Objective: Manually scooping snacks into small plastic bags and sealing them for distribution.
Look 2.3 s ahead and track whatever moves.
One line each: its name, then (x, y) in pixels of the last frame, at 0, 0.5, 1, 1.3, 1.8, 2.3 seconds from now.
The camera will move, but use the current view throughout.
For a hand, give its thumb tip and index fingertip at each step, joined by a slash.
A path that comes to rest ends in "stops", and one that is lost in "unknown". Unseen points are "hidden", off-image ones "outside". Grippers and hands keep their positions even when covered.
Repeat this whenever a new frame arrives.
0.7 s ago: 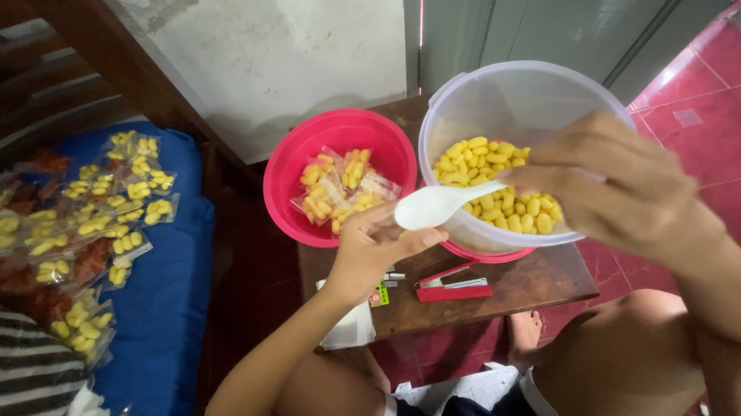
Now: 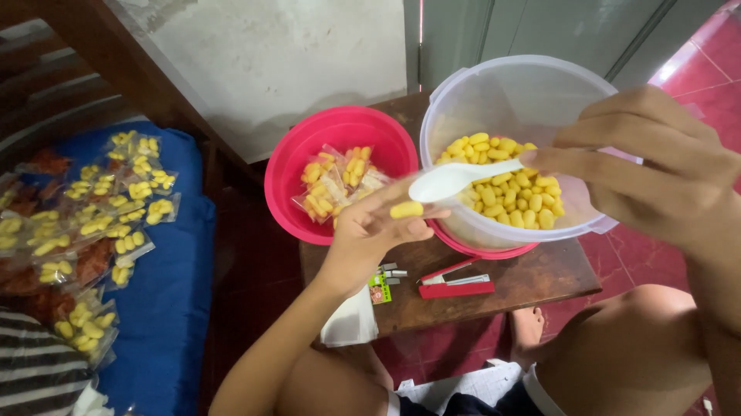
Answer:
white plastic spoon: (461, 177) (456, 175) (471, 166) (507, 145) (480, 185) (479, 198)
small clear plastic bag with a yellow snack: (411, 207) (406, 207) (404, 200) (395, 179) (406, 204) (418, 210)
left hand: (422, 228)/(424, 175) (420, 220)/(429, 179) (413, 217)/(421, 178) (397, 197)/(406, 183) (418, 230)/(426, 186) (426, 235)/(438, 193)
right hand: (581, 157)/(536, 153) (567, 153)/(528, 156) (599, 143)/(556, 152) (611, 131)/(574, 122) (536, 172)/(513, 165) (543, 178)/(506, 181)

